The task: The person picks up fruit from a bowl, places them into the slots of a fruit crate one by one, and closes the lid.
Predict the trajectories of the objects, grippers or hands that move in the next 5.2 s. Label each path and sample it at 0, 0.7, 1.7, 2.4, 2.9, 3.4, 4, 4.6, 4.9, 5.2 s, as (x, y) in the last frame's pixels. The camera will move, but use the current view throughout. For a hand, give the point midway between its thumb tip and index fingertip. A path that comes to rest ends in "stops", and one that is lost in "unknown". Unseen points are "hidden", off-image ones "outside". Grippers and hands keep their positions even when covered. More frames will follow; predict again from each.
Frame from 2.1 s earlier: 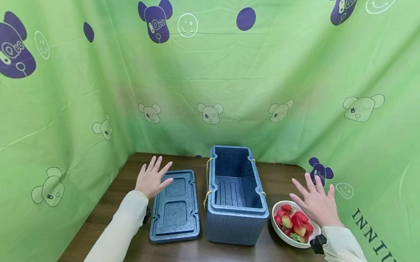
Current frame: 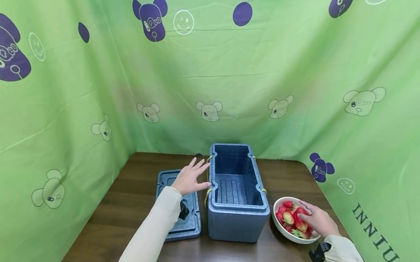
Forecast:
long red strawberry: (301, 221) (301, 221) (299, 220) (298, 219) (300, 219) (300, 216) (296, 207) (293, 195) (287, 188) (279, 182)
left hand: (222, 173) (230, 177) (230, 179) stops
right hand: (310, 208) (310, 214) (310, 214) (308, 219) (309, 221) (310, 218) (303, 208) (301, 197) (294, 190) (286, 183)

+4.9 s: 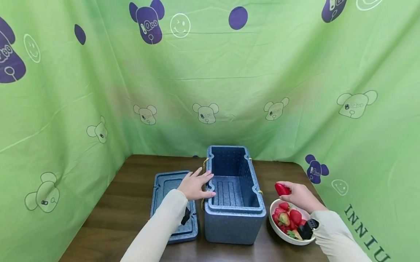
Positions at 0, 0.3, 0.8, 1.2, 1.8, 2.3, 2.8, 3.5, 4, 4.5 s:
long red strawberry: (283, 189) (275, 183) (264, 178) (255, 173) (242, 171) (231, 167) (231, 169) (230, 176) stops
right hand: (290, 191) (282, 184) (271, 179) (263, 174) (249, 172) (239, 169) (239, 171) (239, 178) stops

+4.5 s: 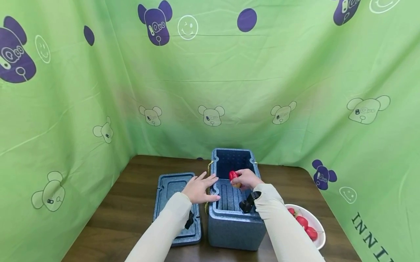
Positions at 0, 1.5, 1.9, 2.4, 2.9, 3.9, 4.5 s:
right hand: (243, 180) (271, 178) (297, 191) (307, 208) (304, 218) (298, 223) (299, 225)

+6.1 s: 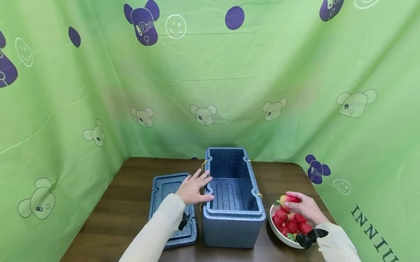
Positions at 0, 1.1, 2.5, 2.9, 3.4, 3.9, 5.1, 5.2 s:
red and yellow strawberry with green leaves: (289, 200) (269, 171) (229, 169) (228, 173) (226, 176) (226, 178) (217, 207) (217, 207)
right hand: (296, 199) (277, 168) (238, 167) (235, 172) (234, 176) stops

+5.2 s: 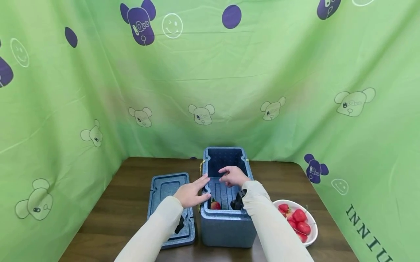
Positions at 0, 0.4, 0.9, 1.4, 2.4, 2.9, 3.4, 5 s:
right hand: (231, 177) (232, 175) (242, 170) (257, 169) (302, 197) (297, 215) (293, 216) (283, 219)

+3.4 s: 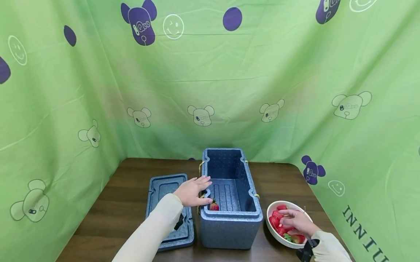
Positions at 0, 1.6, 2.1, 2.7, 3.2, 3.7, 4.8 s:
round red strawberry: (274, 221) (274, 219) (274, 219) (277, 214) (280, 204) (286, 202) (274, 214)
right hand: (292, 217) (282, 220) (282, 220) (284, 214) (290, 203) (296, 201) (281, 214)

